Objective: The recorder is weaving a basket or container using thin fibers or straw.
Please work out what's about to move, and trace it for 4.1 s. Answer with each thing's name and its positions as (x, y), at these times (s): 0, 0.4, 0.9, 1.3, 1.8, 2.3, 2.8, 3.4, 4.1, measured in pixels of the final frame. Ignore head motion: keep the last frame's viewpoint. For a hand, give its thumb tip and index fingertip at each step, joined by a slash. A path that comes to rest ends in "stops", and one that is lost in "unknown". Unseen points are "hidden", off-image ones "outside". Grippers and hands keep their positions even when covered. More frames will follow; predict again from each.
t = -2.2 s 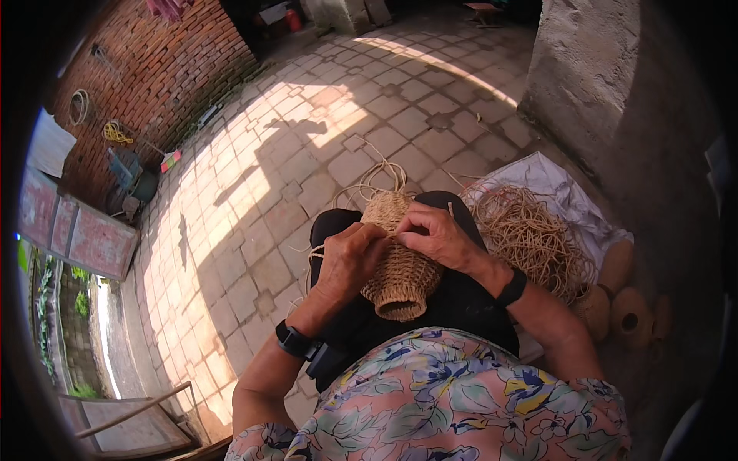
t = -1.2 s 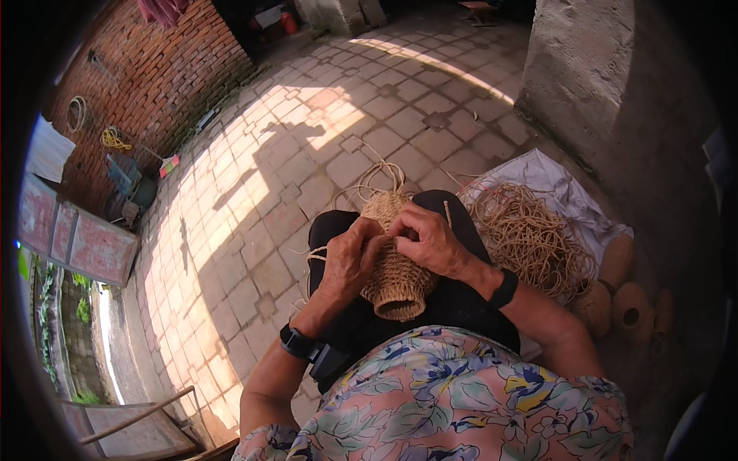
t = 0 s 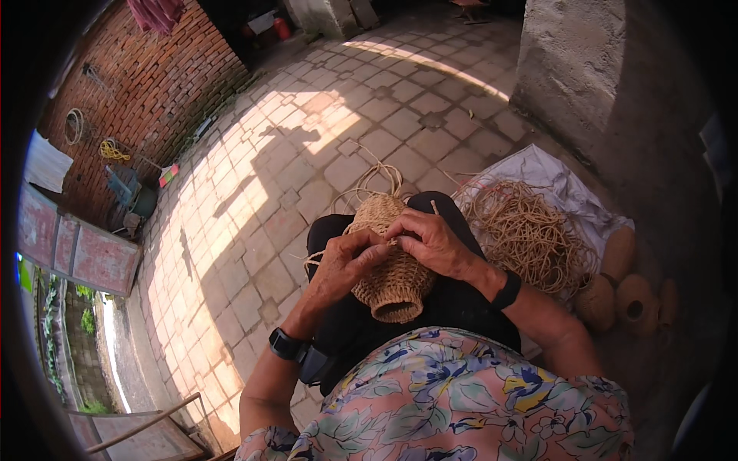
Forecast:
twisted straw cord: (387, 241) (382, 239) (376, 244) (379, 244) (367, 244) (346, 258) (361, 248) (369, 248) (321, 261)
left hand: (386, 253)/(384, 251) (375, 244)/(370, 240) (360, 250)/(361, 245) (357, 256)/(356, 250) (359, 256)/(352, 252) (343, 264)/(340, 263) (357, 259)/(358, 251) (357, 261)/(358, 258) (366, 278)/(367, 274)
right hand: (399, 240)/(392, 233) (389, 247)/(383, 237) (414, 246)/(416, 242) (420, 243)/(418, 238) (405, 242)/(398, 239) (394, 239)/(390, 237) (407, 218)/(406, 214) (403, 238)/(401, 229) (376, 195)/(383, 191)

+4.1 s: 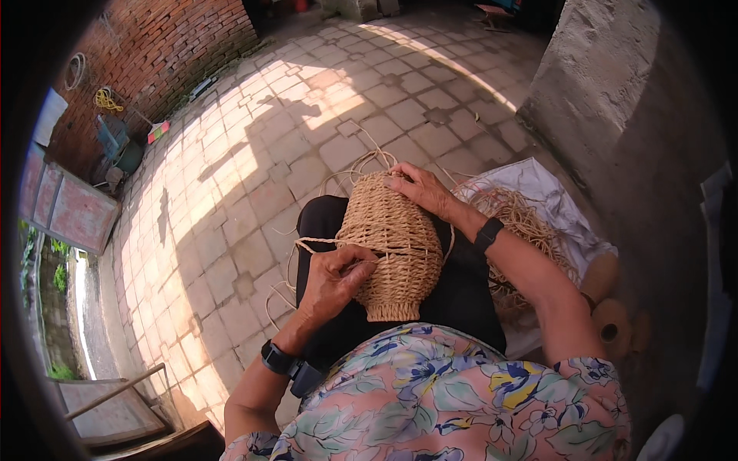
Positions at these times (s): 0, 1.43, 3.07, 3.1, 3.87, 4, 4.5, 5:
woven straw basket: (390, 243) (389, 243) (400, 241) (401, 242) (406, 238) (408, 236) (406, 241) (405, 241)
twisted straw cord: (323, 241) (371, 255) (329, 274) (329, 274) (325, 257) (324, 224) (316, 269) (329, 263)
left hand: (370, 266)/(371, 262) (360, 263)/(355, 260) (319, 277)/(319, 288) (321, 278)/(320, 288) (368, 291)/(359, 258) (365, 281)/(358, 240) (310, 263)/(324, 258) (339, 270)/(348, 268)
right hand: (388, 180)/(392, 177) (404, 251)/(395, 248) (433, 238)/(444, 237) (433, 238)/(444, 237) (413, 160)/(412, 167) (438, 146)/(426, 151) (423, 162)/(412, 174) (412, 170)/(412, 175)

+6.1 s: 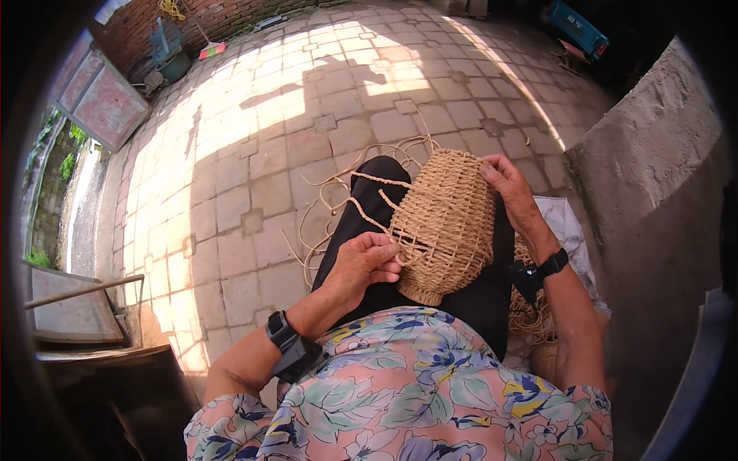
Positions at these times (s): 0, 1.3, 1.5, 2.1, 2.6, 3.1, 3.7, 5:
woven straw basket: (442, 225) (451, 221) (456, 220) (459, 229) (451, 226) stops
twisted straw cord: (369, 220) (357, 225) (359, 213) (366, 218) (362, 225) (368, 226) (355, 247) (356, 249)
left hand: (393, 244)/(393, 245) (405, 247)/(403, 251) (393, 234)/(398, 233) (405, 237)/(400, 230) (403, 226)/(400, 224) (415, 232)/(411, 242) (388, 230)/(391, 224) (397, 221)/(396, 224)
right hand: (483, 167)/(477, 167) (510, 190)/(506, 182) (510, 191)/(513, 187) (471, 165)/(480, 165) (463, 160)/(470, 157) (484, 166)/(480, 160) (489, 172)/(483, 163) (495, 176)/(488, 166)

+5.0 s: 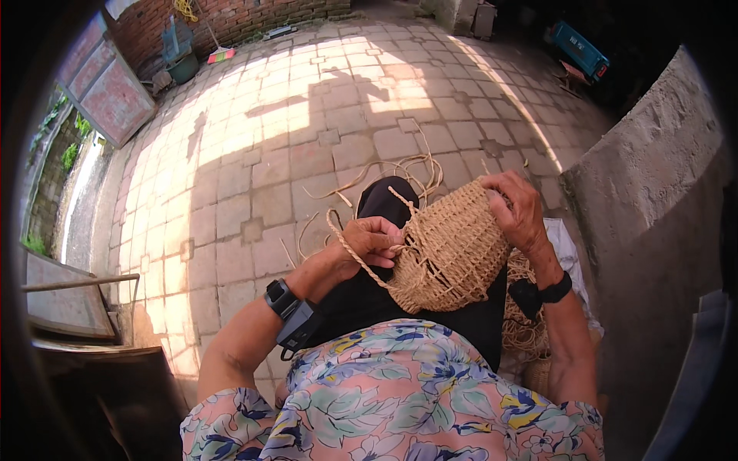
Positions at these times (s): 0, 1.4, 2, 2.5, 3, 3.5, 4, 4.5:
twisted straw cord: (360, 262) (367, 268) (366, 283) (360, 280) (354, 268) (379, 214) (357, 255) (360, 271)
left hand: (401, 235)/(399, 239) (424, 251)/(420, 258) (405, 244)/(399, 240) (391, 241)/(398, 233) (385, 223)/(389, 214) (363, 210)/(363, 204) (402, 240)/(398, 236) (405, 237)/(401, 233)
right hand: (496, 195)/(489, 185) (467, 182)/(471, 182) (466, 186)/(468, 183) (464, 185)/(466, 182) (466, 185)/(467, 182) (462, 186)/(464, 182) (477, 222)/(478, 175) (569, 238)/(571, 230)

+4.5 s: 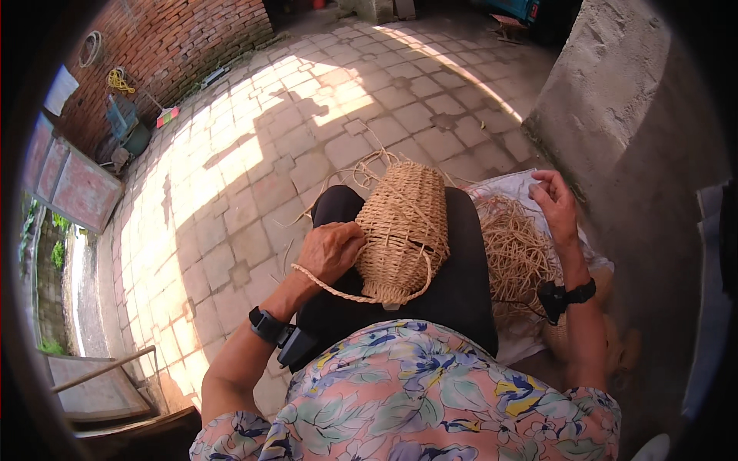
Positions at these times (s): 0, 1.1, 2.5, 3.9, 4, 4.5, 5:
twisted straw cord: (329, 287) (364, 239) (314, 221) (341, 209) (348, 208) (281, 223) (314, 258)
left hand: (361, 242)/(356, 239) (360, 236)/(358, 236) (281, 214)/(277, 217) (352, 239)/(353, 229) (356, 239)/(357, 230) (213, 216)/(210, 218) (276, 236)/(276, 234)
right hand: (532, 188)/(532, 179) (452, 170)/(457, 161) (425, 178)/(434, 175) (422, 177)/(431, 174) (422, 177)/(429, 173) (425, 179)/(433, 174) (417, 170)/(433, 173)

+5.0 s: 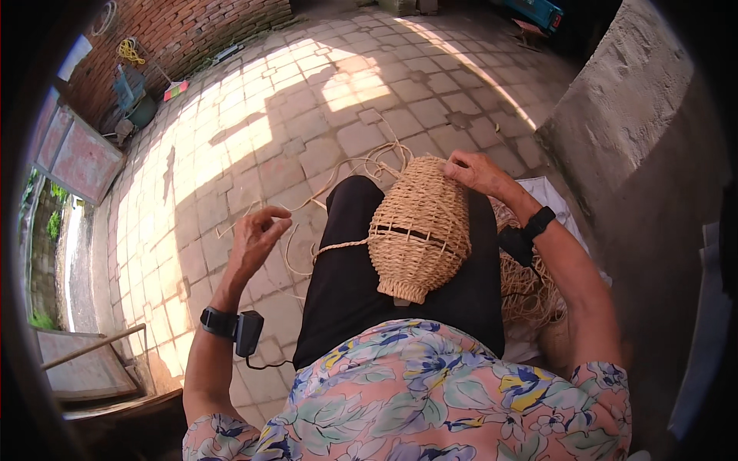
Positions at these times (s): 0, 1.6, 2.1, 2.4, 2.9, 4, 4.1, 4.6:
woven straw basket: (420, 228) (424, 220) (424, 212) (422, 212) (426, 206) (421, 218) stops
twisted straw cord: (325, 248) (195, 326) (350, 286) (337, 275) (363, 289) (347, 280) (347, 280) (353, 284)
left hand: (287, 222)/(286, 219) (118, 235)/(121, 232) (383, 231)/(379, 235) (384, 232)/(378, 233) (381, 229)/(371, 236) (361, 217)/(364, 224) (368, 217)/(366, 227) (370, 226)/(364, 230)
right hand: (439, 168)/(453, 172) (452, 153)/(454, 150) (454, 152)/(455, 143) (452, 151)/(453, 142) (460, 145)/(462, 140) (440, 145)/(439, 135) stops

